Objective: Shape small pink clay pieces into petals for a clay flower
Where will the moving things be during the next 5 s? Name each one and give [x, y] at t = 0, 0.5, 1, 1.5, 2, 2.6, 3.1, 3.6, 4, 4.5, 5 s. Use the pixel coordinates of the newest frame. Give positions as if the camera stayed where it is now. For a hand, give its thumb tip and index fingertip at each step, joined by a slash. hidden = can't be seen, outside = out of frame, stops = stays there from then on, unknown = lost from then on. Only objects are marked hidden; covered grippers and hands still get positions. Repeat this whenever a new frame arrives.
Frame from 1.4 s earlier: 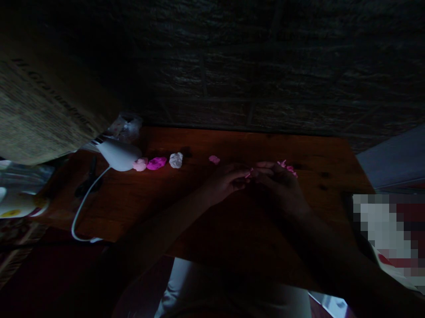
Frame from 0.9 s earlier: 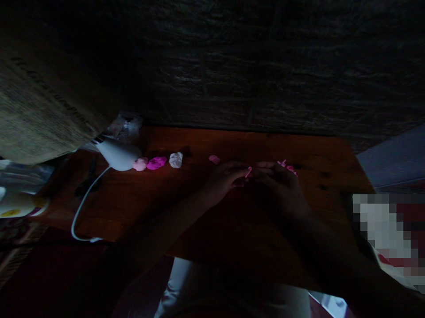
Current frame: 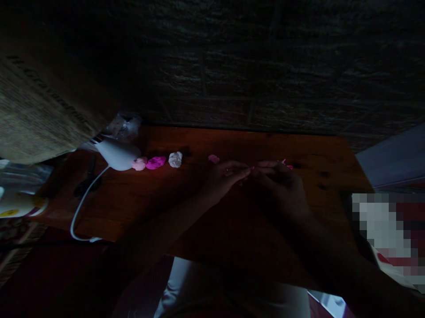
thin pink clay petal piece: [252, 169] [252, 170] [250, 170] [251, 169] [252, 170] [252, 170] [249, 173] [252, 171] [250, 175] [248, 179] [247, 182]
small pink clay lump: [213, 158] [213, 158] [213, 158] [213, 158] [213, 158] [213, 158] [213, 158] [213, 158] [212, 156] [211, 154] [243, 167]
left hand: [251, 170]/[249, 170] [253, 170]/[251, 170] [252, 169]/[248, 172] [253, 169]/[249, 173] [253, 170]/[250, 172] [254, 169]/[250, 173] [251, 168]/[249, 172] [250, 169]/[250, 172] [234, 157]/[237, 155] [210, 156]/[217, 146] [245, 171]/[248, 162]
right hand: [251, 175]/[257, 166] [253, 173]/[257, 166] [253, 174]/[255, 168] [252, 174]/[257, 167] [252, 174]/[258, 166] [253, 174]/[260, 166] [253, 174]/[257, 164] [255, 172]/[258, 162] [253, 177]/[255, 164] [249, 186]/[239, 179] [251, 175]/[246, 168]

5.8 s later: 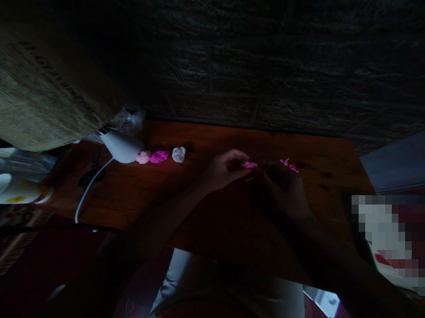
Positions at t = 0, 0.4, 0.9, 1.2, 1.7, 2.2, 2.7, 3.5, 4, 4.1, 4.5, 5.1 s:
small pink clay lump: [250, 165] [249, 163] [251, 164] [251, 165] [252, 168] [249, 169] [228, 156] [250, 164] [251, 164] [252, 165] [249, 166] [248, 166]
left hand: [251, 171]/[249, 161] [253, 169]/[253, 162] [255, 170]/[250, 162] [254, 170]/[252, 165] [255, 173]/[255, 170] [254, 171]/[255, 171] [232, 146]/[235, 156] [251, 164]/[257, 161] [251, 168]/[256, 160] [252, 169]/[256, 163] [253, 170]/[253, 166] [252, 169]/[253, 166]
right hand: [256, 171]/[254, 165] [254, 172]/[250, 168] [256, 169]/[251, 168] [255, 173]/[248, 170] [255, 177]/[252, 177] [253, 175]/[249, 180] [259, 169]/[255, 175] [253, 171]/[250, 171] [254, 171]/[252, 167] [253, 170]/[252, 168] [252, 174]/[251, 172] [251, 171]/[250, 174]

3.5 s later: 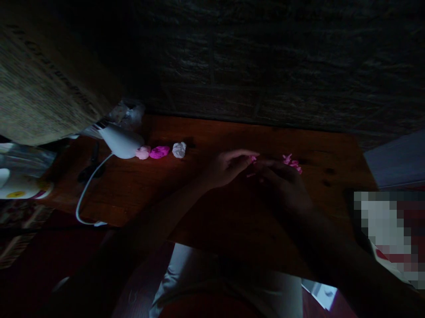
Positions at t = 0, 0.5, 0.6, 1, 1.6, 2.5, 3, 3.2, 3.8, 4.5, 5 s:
small pink clay lump: [252, 159] [253, 159] [254, 160] [252, 161] [250, 161] [239, 151] [238, 146] [236, 147] [217, 151] [201, 154] [201, 154]
left hand: [253, 160]/[259, 156] [253, 163]/[258, 156] [254, 164]/[258, 158] [255, 166]/[255, 161] [254, 165]/[255, 162] [244, 154]/[244, 152] [241, 148]/[244, 144] [240, 149]/[242, 143] [205, 146]/[208, 146] [248, 166]/[254, 156] [254, 173]/[260, 170]
right hand: [255, 166]/[252, 167] [256, 166]/[254, 162] [255, 166]/[253, 163] [254, 169]/[252, 168] [253, 167]/[251, 170] [257, 165]/[252, 162] [258, 164]/[254, 163] [254, 169]/[251, 162] [256, 172]/[252, 167] [259, 176]/[257, 162] [256, 177]/[257, 160]

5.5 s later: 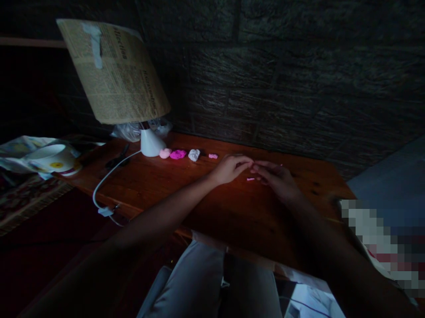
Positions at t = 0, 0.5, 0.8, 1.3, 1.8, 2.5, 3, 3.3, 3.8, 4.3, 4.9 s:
left hand: [251, 165]/[255, 167] [252, 157]/[245, 167] [255, 161]/[242, 172] [257, 162]/[247, 179] [255, 167]/[258, 166] [253, 169]/[255, 167] [251, 167]/[254, 166] [251, 166]/[252, 167] [251, 168]/[251, 170] stops
right hand: [253, 166]/[251, 164] [257, 163]/[255, 166] [250, 171]/[252, 167] [250, 171]/[249, 174] [254, 167]/[253, 171] [255, 166]/[251, 171] [255, 166]/[250, 168] [255, 165]/[250, 170] [254, 166]/[250, 171] stops

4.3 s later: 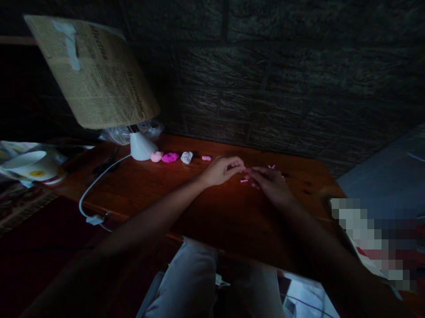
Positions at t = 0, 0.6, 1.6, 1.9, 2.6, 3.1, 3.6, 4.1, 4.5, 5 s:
right hand: [245, 169]/[242, 174] [243, 170]/[241, 176] [248, 168]/[246, 171] [248, 167]/[246, 171] [249, 167]/[246, 172] [248, 167]/[245, 174] [251, 164]/[252, 173] [253, 164]/[255, 160] [251, 166]/[251, 165] [252, 167]/[261, 164]

